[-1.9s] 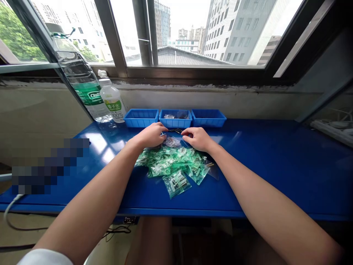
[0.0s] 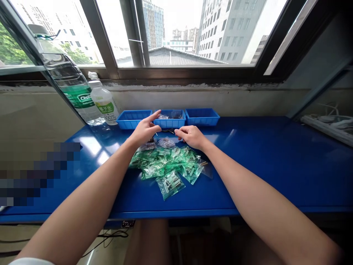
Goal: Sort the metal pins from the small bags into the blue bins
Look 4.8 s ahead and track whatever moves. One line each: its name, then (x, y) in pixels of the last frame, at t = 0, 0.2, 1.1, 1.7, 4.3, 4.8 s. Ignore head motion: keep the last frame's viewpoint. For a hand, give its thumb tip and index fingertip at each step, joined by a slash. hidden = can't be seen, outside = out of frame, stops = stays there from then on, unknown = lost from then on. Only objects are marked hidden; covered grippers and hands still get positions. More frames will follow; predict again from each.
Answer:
left hand: (160, 128)/(160, 110) (156, 127)/(158, 113) (169, 140)/(171, 136) (166, 134)/(170, 133) unknown
right hand: (174, 131)/(177, 139) (174, 133)/(178, 140) (172, 142)/(172, 142) (173, 134)/(175, 138) (171, 136)/(175, 141) (171, 136)/(175, 141)

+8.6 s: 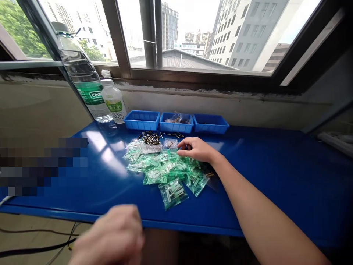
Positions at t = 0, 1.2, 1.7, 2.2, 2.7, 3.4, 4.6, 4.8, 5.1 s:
small green bag of pins: hidden (181, 150) (185, 144) (186, 135) (178, 123) (143, 118) hidden hidden hidden
small green bag of pins: hidden hidden hidden hidden hidden hidden (171, 153) (170, 152) (174, 140)
left hand: (133, 228)/(133, 252) (178, 139)/(179, 138) (183, 142)/(183, 138) (184, 138)/(184, 128) (172, 127)/(177, 123) (143, 119)/(136, 102) (156, 118)/(156, 119) (159, 121)/(159, 121) (169, 127)/(167, 131)
right hand: (177, 154)/(177, 149) (182, 154)/(181, 149) (185, 149)/(184, 138) (186, 135)/(189, 130) (189, 130)/(194, 124) (183, 142)/(183, 138) (176, 156)/(176, 147) (175, 151)/(174, 148) (181, 136)/(183, 140)

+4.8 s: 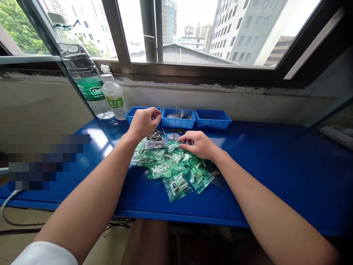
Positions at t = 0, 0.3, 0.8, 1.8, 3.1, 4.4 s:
small green bag of pins: (174, 146) (177, 135) (184, 124) (147, 115) hidden hidden
small green bag of pins: hidden hidden hidden hidden (190, 149) (154, 92)
left hand: (161, 116)/(161, 116) (173, 121)/(170, 126) (182, 130)/(183, 130) (139, 102)/(139, 97) (170, 120)/(168, 123) (159, 109)/(154, 92)
right hand: (179, 146)/(177, 143) (184, 131)/(186, 135) (189, 123)/(190, 127) (182, 139)/(183, 140) (184, 139)/(184, 140) (186, 131)/(187, 128)

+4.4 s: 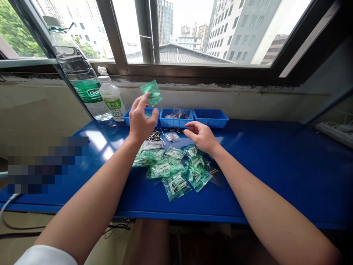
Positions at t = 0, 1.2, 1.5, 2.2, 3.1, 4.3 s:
small green bag of pins: (152, 93) (150, 115) hidden hidden hidden hidden
small green bag of pins: (174, 154) (174, 154) (175, 151) (184, 130) (138, 88) (130, 92)
left hand: (156, 110)/(151, 92) (146, 116)/(143, 110) (147, 116)/(145, 110) (175, 133)/(177, 135) (145, 108)/(144, 93) (137, 101)/(136, 92)
right hand: (184, 131)/(184, 128) (178, 153)/(179, 149) (180, 150)/(181, 149) (186, 124)/(190, 126) (184, 129)/(185, 130) (183, 136)/(183, 137)

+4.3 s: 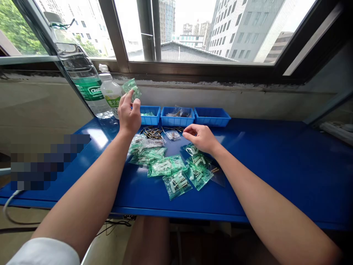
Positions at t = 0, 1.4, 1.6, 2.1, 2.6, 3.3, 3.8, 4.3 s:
small green bag of pins: (131, 90) (148, 114) (148, 114) hidden hidden hidden hidden hidden
small green bag of pins: (192, 149) (192, 149) (192, 149) hidden hidden (194, 139) (193, 139) (144, 87)
left hand: (138, 98)/(137, 90) (145, 101)/(142, 93) (145, 102)/(144, 95) (145, 107)/(144, 108) (148, 111)/(147, 112) (176, 133)/(179, 134) (189, 143)/(195, 143) (146, 102)/(144, 91)
right hand: (184, 134)/(184, 136) (183, 136)/(183, 137) (182, 137)/(183, 137) (181, 148)/(180, 141) (179, 143)/(184, 143) (188, 123)/(199, 132) (188, 121)/(197, 131) (184, 125)/(188, 132)

